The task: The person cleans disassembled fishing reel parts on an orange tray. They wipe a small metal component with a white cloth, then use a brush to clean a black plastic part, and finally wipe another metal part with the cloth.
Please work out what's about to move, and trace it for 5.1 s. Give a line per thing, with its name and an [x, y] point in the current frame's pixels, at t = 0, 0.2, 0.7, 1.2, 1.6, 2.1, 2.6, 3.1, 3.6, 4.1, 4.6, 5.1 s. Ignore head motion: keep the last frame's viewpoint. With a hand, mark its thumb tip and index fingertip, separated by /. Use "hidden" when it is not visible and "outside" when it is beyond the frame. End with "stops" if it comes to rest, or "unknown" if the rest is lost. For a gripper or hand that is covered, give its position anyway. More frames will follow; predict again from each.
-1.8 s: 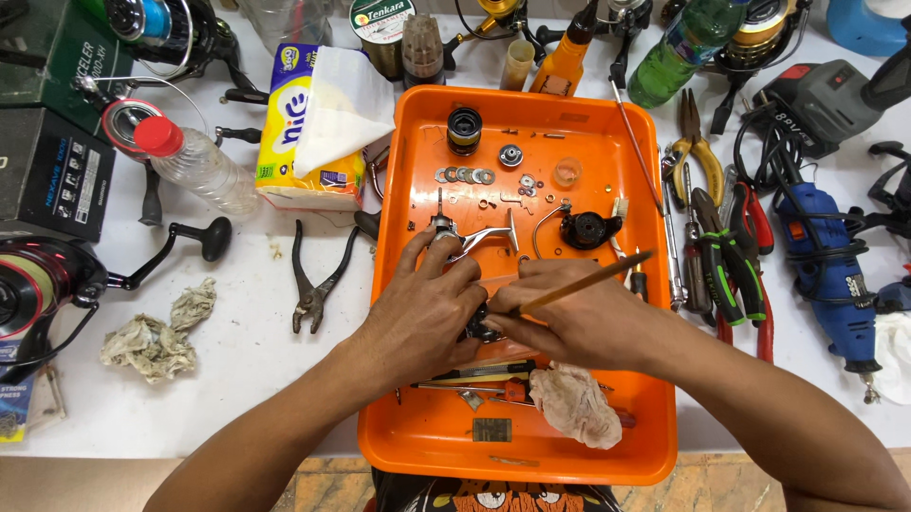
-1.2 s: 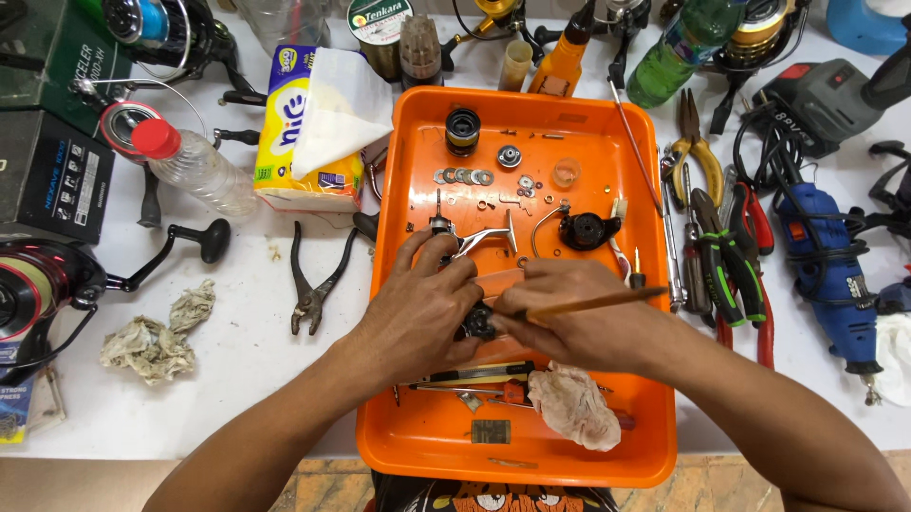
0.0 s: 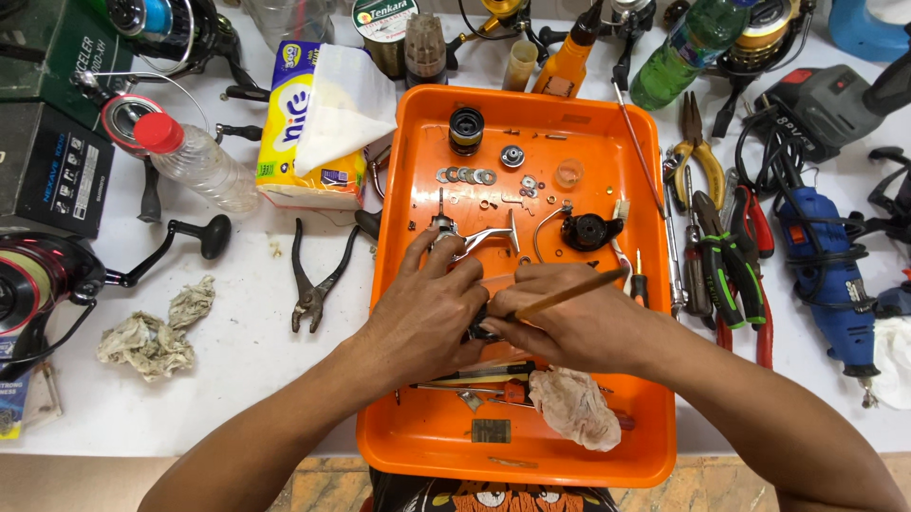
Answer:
long wooden-handled paintbrush: [548, 302] [573, 287] [581, 265] [545, 226] [474, 280] [442, 318] [440, 314] [452, 320] [511, 282] [659, 264] [691, 268] [720, 276]
black and silver reel side cover: [481, 326] [481, 319] [485, 318] [484, 321] [482, 326] hidden hidden hidden [480, 321] [493, 325] [501, 329] [493, 319]
left hand: [474, 337]/[472, 302] [474, 334]/[471, 296] [478, 337]/[481, 296] [472, 334]/[475, 296] [476, 338]/[469, 307] [472, 325]/[471, 301] [468, 319]/[475, 301] [466, 332]/[475, 301] [476, 335]/[469, 302] [481, 345]/[497, 299] [494, 338]/[518, 304] [485, 337]/[509, 290]
right hand: [488, 323]/[503, 325] [497, 307]/[516, 307] [529, 284]/[520, 294] [496, 283]/[508, 297] [472, 303]/[502, 311] [469, 328]/[481, 321] [469, 328]/[482, 322] [460, 332]/[475, 325] [481, 312]/[494, 310] [586, 278]/[572, 299] [611, 275]/[589, 290] [629, 287]/[597, 297]

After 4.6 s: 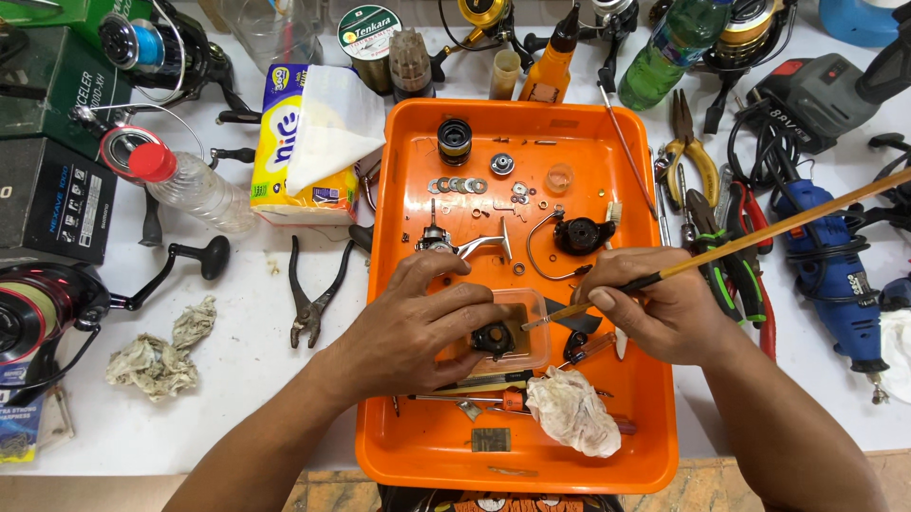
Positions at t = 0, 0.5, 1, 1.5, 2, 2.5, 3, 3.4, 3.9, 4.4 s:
long wooden-handled paintbrush: [655, 277] [675, 289] [686, 337] [676, 384] [671, 281] [653, 261] [634, 212] [645, 186] [614, 184] [617, 186]
left hand: [485, 347]/[506, 313] [476, 347]/[497, 299] [482, 343]/[506, 306] [483, 348]/[499, 305] [475, 317]/[498, 310] [482, 325]/[490, 317] [480, 360]/[495, 313] [481, 346]/[492, 307] stops
right hand: [593, 282]/[574, 298] [609, 294]/[579, 304] [605, 336]/[577, 333] [585, 364]/[565, 357] [600, 293]/[579, 298] [601, 269]/[577, 285] [622, 244]/[663, 264] [667, 212]/[711, 250] [615, 209]/[648, 212] [557, 414]/[569, 396]

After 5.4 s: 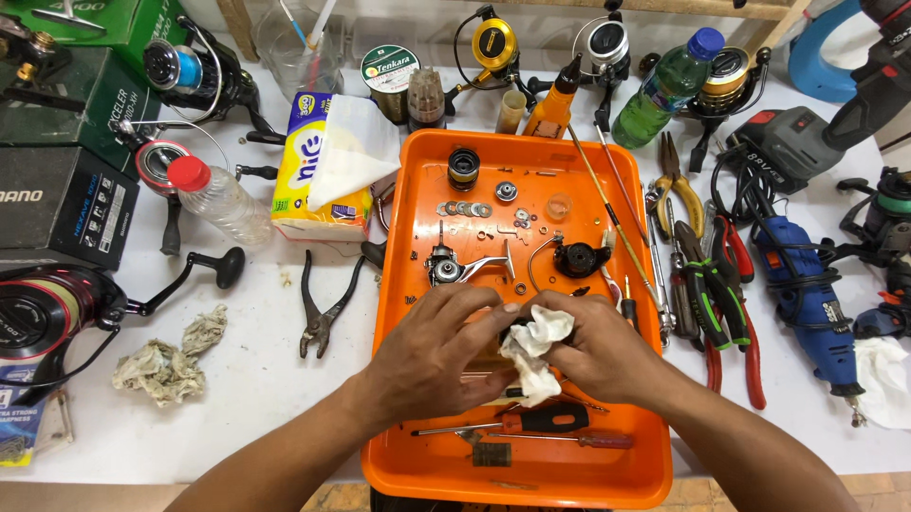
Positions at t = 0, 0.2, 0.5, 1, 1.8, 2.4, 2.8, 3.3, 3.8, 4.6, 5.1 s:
crumpled white wiping tissue: [534, 350] [540, 364] [537, 363] [578, 298] [545, 319] [513, 349] [522, 360] [575, 335] [557, 303] [540, 331] [541, 338]
left hand: [520, 367]/[514, 310] [524, 360]/[527, 318] [519, 360]/[523, 323] [516, 375]/[519, 316] [507, 351]/[500, 292] [514, 375]/[510, 324] [508, 397]/[514, 329] [498, 361]/[493, 294] [503, 370]/[503, 302] [500, 365]/[500, 327] [486, 345]/[494, 340]
right hand: [544, 345]/[527, 334] [534, 358]/[525, 347] [522, 363]/[513, 342] [561, 292]/[554, 274] [575, 309]/[531, 291] [517, 347]/[515, 335] [527, 358]/[530, 360] [572, 340]/[565, 330] [561, 307]/[548, 282] [526, 332]/[511, 333] [519, 345]/[509, 334]

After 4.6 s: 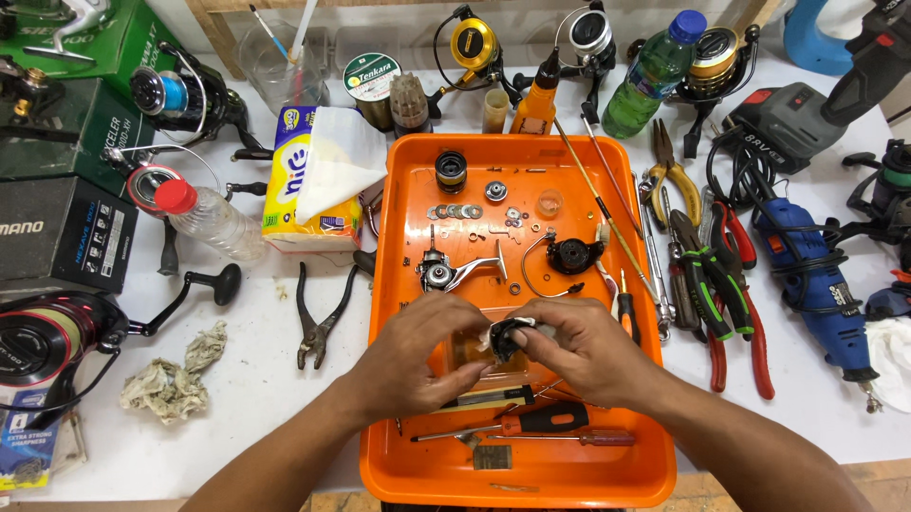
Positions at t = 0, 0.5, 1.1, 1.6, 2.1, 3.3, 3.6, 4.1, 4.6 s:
black and silver reel side cover: [507, 338] [500, 350] [495, 351] [461, 344] [472, 349] [491, 355] [481, 344] [491, 354] [488, 348]
crumpled white wiping tissue: [524, 333] [526, 340] [530, 347] [512, 321] [522, 337] [520, 356] [521, 361] [511, 362] [523, 347]
left hand: [489, 369]/[488, 330] [474, 349]/[482, 343] [504, 385]/[504, 318] [452, 392]/[470, 312] [468, 391]/[484, 319] [500, 397]/[501, 328] [496, 385]/[494, 309] [501, 401]/[511, 323] [504, 388]/[500, 309]
right hand: [513, 334]/[500, 336] [507, 347]/[499, 337] [503, 348]/[488, 335] [520, 334]/[511, 309] [504, 350]/[488, 313] [497, 354]/[504, 339] [500, 360]/[491, 342] [499, 367]/[504, 351] [506, 359]/[505, 328]

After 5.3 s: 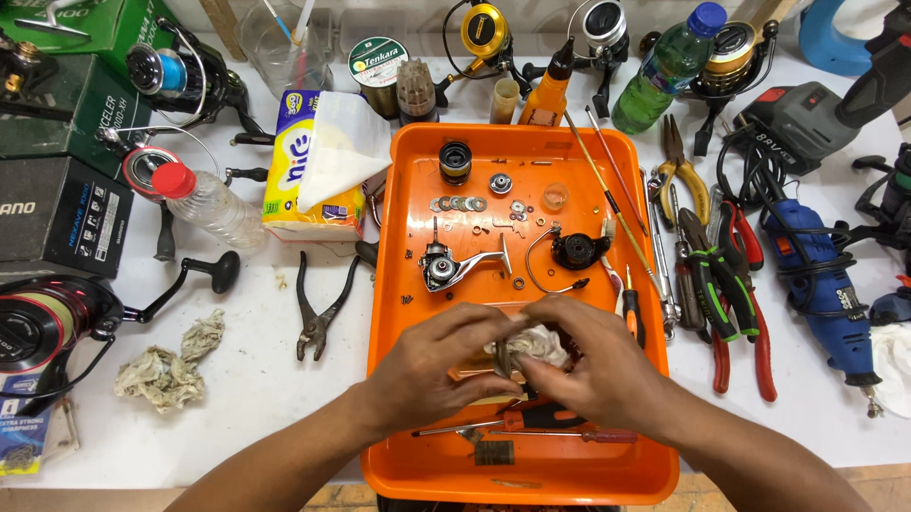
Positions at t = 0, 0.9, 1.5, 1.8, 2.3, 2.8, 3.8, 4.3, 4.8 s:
black and silver reel side cover: [503, 356] [508, 349] [475, 305] [483, 323] [489, 334] [498, 350] [498, 346] [495, 338] [506, 345]
crumpled white wiping tissue: [534, 346] [541, 352] [591, 297] [570, 296] [563, 310] [507, 348] [561, 331] [558, 333] [518, 335]
left hand: [518, 393]/[520, 319] [518, 372]/[532, 356] [493, 348]/[478, 275] [484, 354]/[482, 295] [486, 366]/[489, 303] [506, 395]/[512, 325] [490, 389]/[504, 315] [488, 377]/[493, 312] [501, 385]/[514, 319]
right hand: [525, 359]/[521, 317] [514, 356]/[517, 366] [581, 306]/[570, 287] [571, 292]/[546, 282] [546, 312]/[520, 281] [512, 358]/[511, 344] [542, 335]/[543, 318] [539, 341]/[545, 321] [532, 340]/[536, 339]

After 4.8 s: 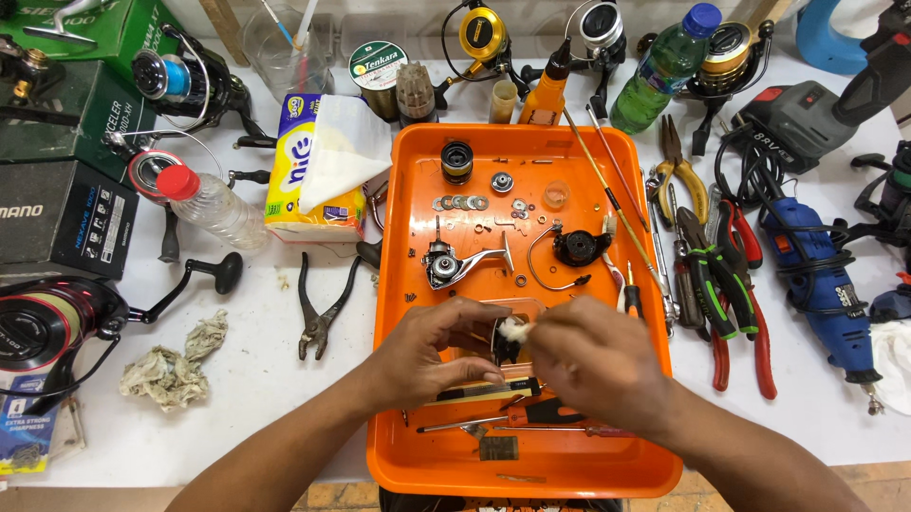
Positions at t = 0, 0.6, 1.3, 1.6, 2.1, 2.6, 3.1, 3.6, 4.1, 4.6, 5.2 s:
black and silver reel side cover: [504, 341] [497, 334] [498, 337] [497, 339] [496, 340] [494, 344] [493, 356] [492, 357] [505, 349] stops
crumpled white wiping tissue: [515, 331] [521, 338] [516, 337] [571, 342] [516, 348] [585, 318] [562, 320] [556, 332] [506, 356] [506, 351] [514, 339]
left hand: [499, 381]/[511, 316] [486, 364]/[497, 308] [490, 371]/[500, 313] [483, 363]/[499, 304] [488, 371]/[503, 317] [486, 365]/[501, 306] [479, 376]/[498, 322] [476, 383]/[495, 323] [504, 382]/[516, 323] [504, 379]/[514, 320] [497, 378]/[503, 324]
right hand: [529, 336]/[533, 336] [533, 343]/[528, 341] [524, 349]/[519, 341] [552, 346]/[547, 336] [520, 361]/[511, 357] [573, 321]/[560, 311] [547, 322]/[543, 302] [543, 338]/[532, 325] [514, 355]/[516, 344] [510, 350]/[511, 345] [523, 347]/[522, 335]

